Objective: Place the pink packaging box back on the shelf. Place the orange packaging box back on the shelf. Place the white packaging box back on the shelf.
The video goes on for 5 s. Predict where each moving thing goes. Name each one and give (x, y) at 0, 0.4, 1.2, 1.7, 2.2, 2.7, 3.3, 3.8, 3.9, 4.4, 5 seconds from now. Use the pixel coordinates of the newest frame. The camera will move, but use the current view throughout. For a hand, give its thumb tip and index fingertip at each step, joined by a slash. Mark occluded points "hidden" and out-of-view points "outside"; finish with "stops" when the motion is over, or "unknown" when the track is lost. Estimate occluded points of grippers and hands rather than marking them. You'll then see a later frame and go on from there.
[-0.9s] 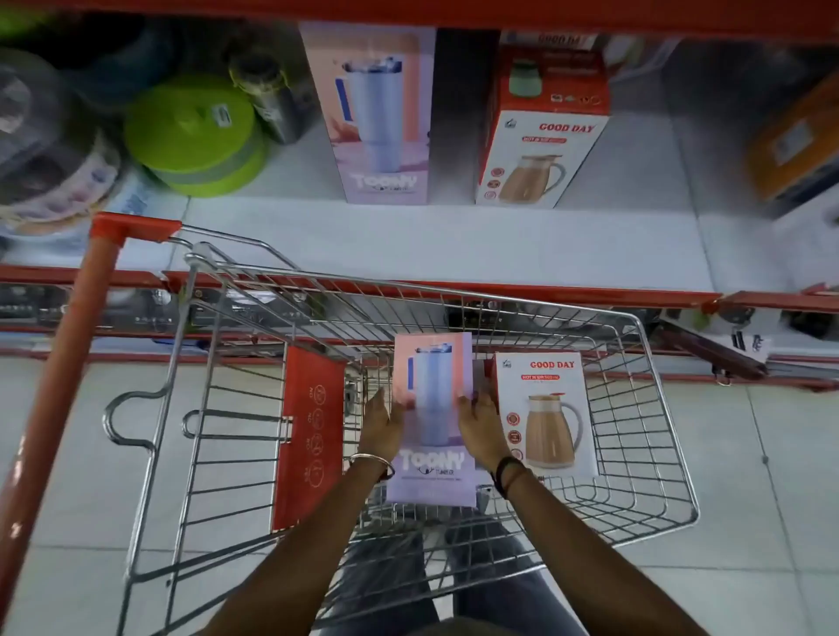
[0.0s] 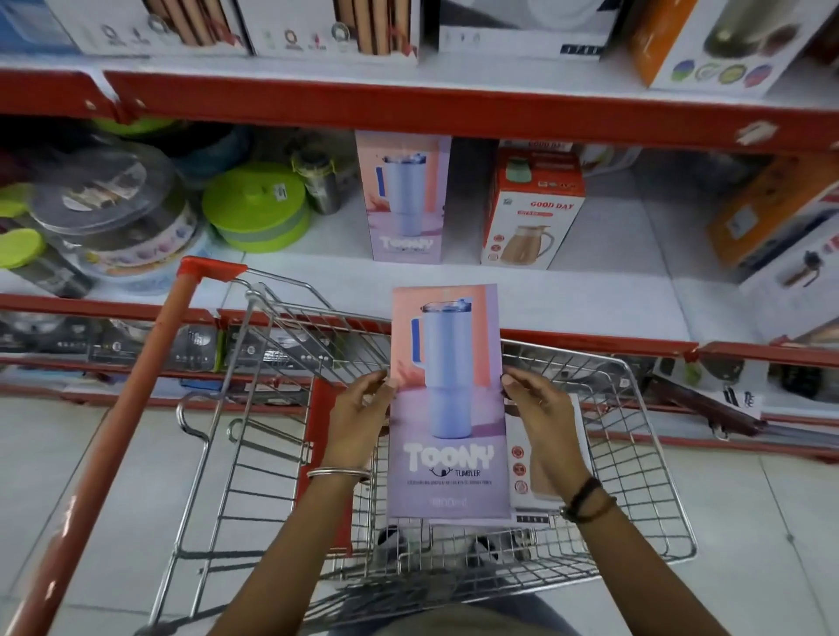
pink and purple Toony tumbler box: (447, 401) (446, 335) (399, 228) (392, 226) stops
orange and white Good Day jug box: (535, 466) (535, 466) (535, 466) (535, 466) (546, 448) (577, 402) (586, 287) (558, 239) (558, 241) (548, 246) (548, 246)
white Rishabh casserole box: (524, 517) (524, 517) (524, 517) (524, 517) (524, 517) (524, 517) (524, 517) (524, 517) (524, 517) (504, 433) (486, 450)
left hand: (396, 381)/(390, 369) (393, 332)/(395, 320) (356, 266)/(362, 250) (413, 331)/(407, 318) (505, 448)/(515, 448) (519, 389)/(510, 384) (514, 302)/(510, 281) (506, 288)/(502, 266) (506, 290)/(498, 268) (444, 416)/(445, 406) (437, 456)/(434, 460)
right hand: (504, 384)/(498, 373) (487, 332)/(511, 298) (429, 259)/(448, 240) (497, 331)/(507, 319) (579, 438)/(573, 438) (616, 392)/(609, 387) (614, 295)/(633, 267) (563, 287)/(582, 265) (561, 289)/(579, 269) (544, 419)/(547, 409) (527, 447)/(528, 445)

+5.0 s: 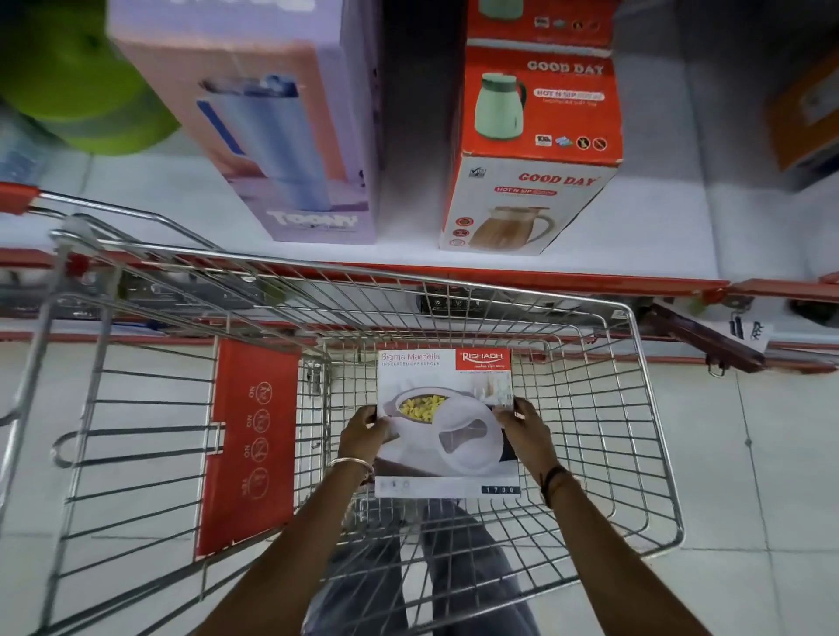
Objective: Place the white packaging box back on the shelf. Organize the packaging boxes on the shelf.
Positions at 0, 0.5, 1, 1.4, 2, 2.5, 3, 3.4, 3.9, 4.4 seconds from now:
pink and purple Toony tumbler box: (269, 118) (269, 118) (269, 118) (269, 118) (269, 118) (269, 118) (269, 118) (269, 118) (270, 134) (211, 138)
white Rishabh casserole box: (444, 424) (446, 389) (459, 352) outside hidden hidden hidden hidden hidden hidden
left hand: (389, 420)/(387, 422) (325, 413)/(326, 383) (284, 379)/(285, 329) unknown
right hand: (496, 409)/(499, 402) (559, 394)/(548, 371) (641, 369)/(624, 325) unknown

